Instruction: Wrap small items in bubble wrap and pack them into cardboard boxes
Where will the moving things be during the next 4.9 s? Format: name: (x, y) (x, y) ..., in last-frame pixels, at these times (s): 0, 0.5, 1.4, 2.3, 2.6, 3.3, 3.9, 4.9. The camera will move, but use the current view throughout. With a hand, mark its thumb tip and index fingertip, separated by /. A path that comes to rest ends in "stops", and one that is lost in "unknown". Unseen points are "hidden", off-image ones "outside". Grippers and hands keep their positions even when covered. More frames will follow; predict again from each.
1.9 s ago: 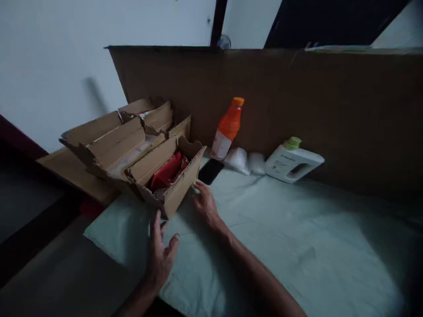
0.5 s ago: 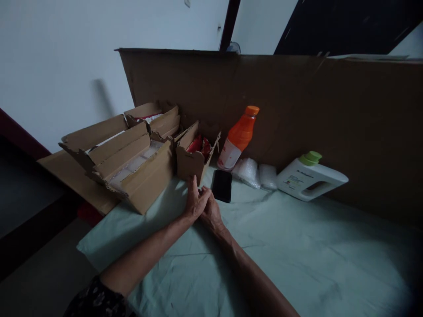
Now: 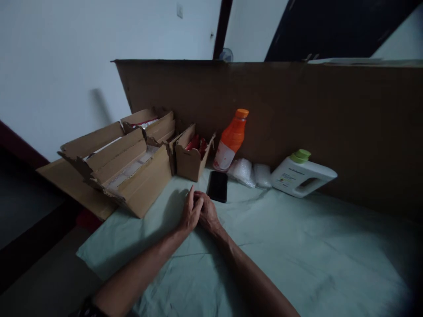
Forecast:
cardboard box with clear snack bag: hidden hidden hidden outside (359, 304) (320, 235) (315, 231) (308, 235)
bubble wrap strip: (243, 172) (243, 172) (243, 172) (243, 172) (243, 172) (243, 172) (243, 174) (230, 274)
left hand: (199, 198)/(193, 186) (206, 246)/(202, 225) (213, 261)/(209, 244) (252, 315)/(246, 263) (264, 299)/(261, 263) (236, 222)/(245, 207) (237, 177)/(239, 178) (218, 290)/(215, 251)
right hand: (192, 202)/(189, 195) (197, 275)/(194, 258) unknown

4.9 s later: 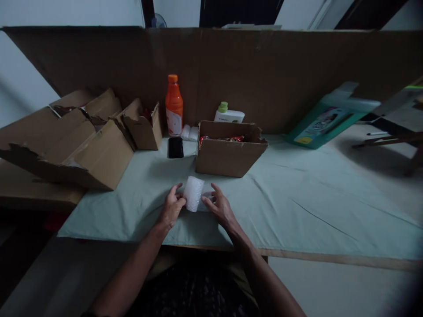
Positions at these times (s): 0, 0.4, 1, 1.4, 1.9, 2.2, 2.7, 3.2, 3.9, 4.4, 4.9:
bubble wrap strip: (196, 194) (193, 188) (256, 190) (222, 236) (222, 226) (220, 209) (221, 209) (217, 211) (217, 208) (218, 212) (220, 204)
left hand: (186, 200)/(183, 184) (167, 190)/(163, 175) (191, 213)/(193, 216) (214, 257)/(210, 261) (216, 251)/(211, 265) (201, 233)/(201, 233) (212, 248)/(216, 232) (207, 229)/(211, 223) (207, 221)/(213, 213) (209, 225)/(216, 213) (209, 208)/(205, 198)
right hand: (202, 197)/(209, 183) (211, 193)/(207, 181) unknown

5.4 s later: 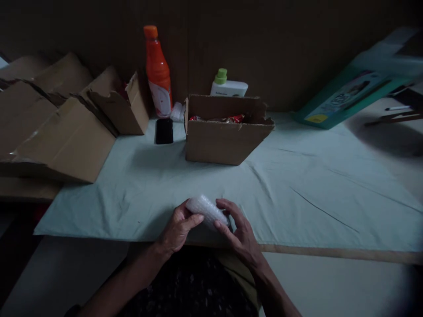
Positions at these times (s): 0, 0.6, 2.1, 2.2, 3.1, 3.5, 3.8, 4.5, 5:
cardboard box with clear snack bag: (225, 130) (225, 130) (220, 173) (217, 170) (223, 160) (265, 153) (177, 159) (106, 147) (106, 140)
bubble wrap strip: (208, 212) (218, 209) hidden (247, 186) (248, 177) stops
left hand: (205, 214)/(204, 206) (207, 206)/(206, 197) (173, 200)/(186, 197) (174, 198)/(185, 195) (179, 189)/(171, 163) (216, 180)/(209, 155) (146, 172)/(142, 154) (130, 194)/(103, 183) (132, 185)/(114, 176)
right hand: (216, 219)/(214, 205) (226, 216)/(221, 214) unknown

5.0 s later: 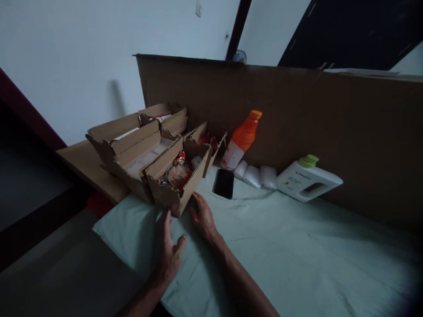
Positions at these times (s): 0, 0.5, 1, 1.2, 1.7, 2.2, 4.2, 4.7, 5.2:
bubble wrap strip: (196, 162) (196, 162) (196, 162) (196, 162) (196, 162) (196, 162) (196, 162) (214, 159) (237, 154)
left hand: (180, 232)/(168, 211) (173, 231)/(171, 217) (191, 245)/(189, 229) (192, 247)/(188, 231) (195, 252)/(187, 231) (271, 240)/(271, 222) (255, 290)/(256, 263) unknown
right hand: (193, 210)/(190, 193) (170, 260)/(171, 237) (259, 298)/(253, 272) (278, 286)/(279, 263) (269, 296)/(275, 269) outside/(282, 294) unknown

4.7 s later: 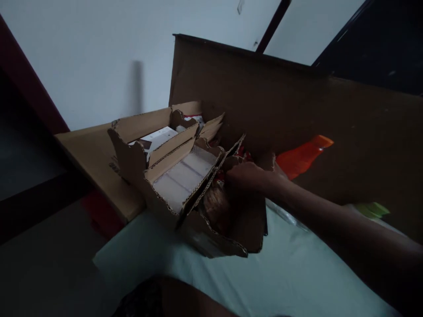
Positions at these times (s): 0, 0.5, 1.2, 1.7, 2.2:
bubble wrap strip: (264, 191) (315, 201) (293, 280) (296, 284) (293, 305)

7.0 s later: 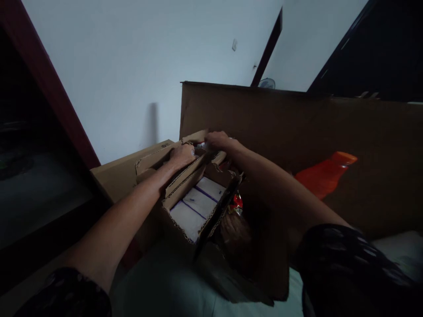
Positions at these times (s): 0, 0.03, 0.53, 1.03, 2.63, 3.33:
loose bubble wrap piece: (204, 145) (209, 144) (306, 183) outside (398, 287) (384, 283)
large bubble wrap piece: (192, 151) (194, 152) (194, 153) hidden (382, 250) (363, 256)
right hand: (203, 143)/(203, 141) (207, 140)/(206, 139) (319, 185)/(310, 176) outside outside/(403, 315) outside/(393, 311)

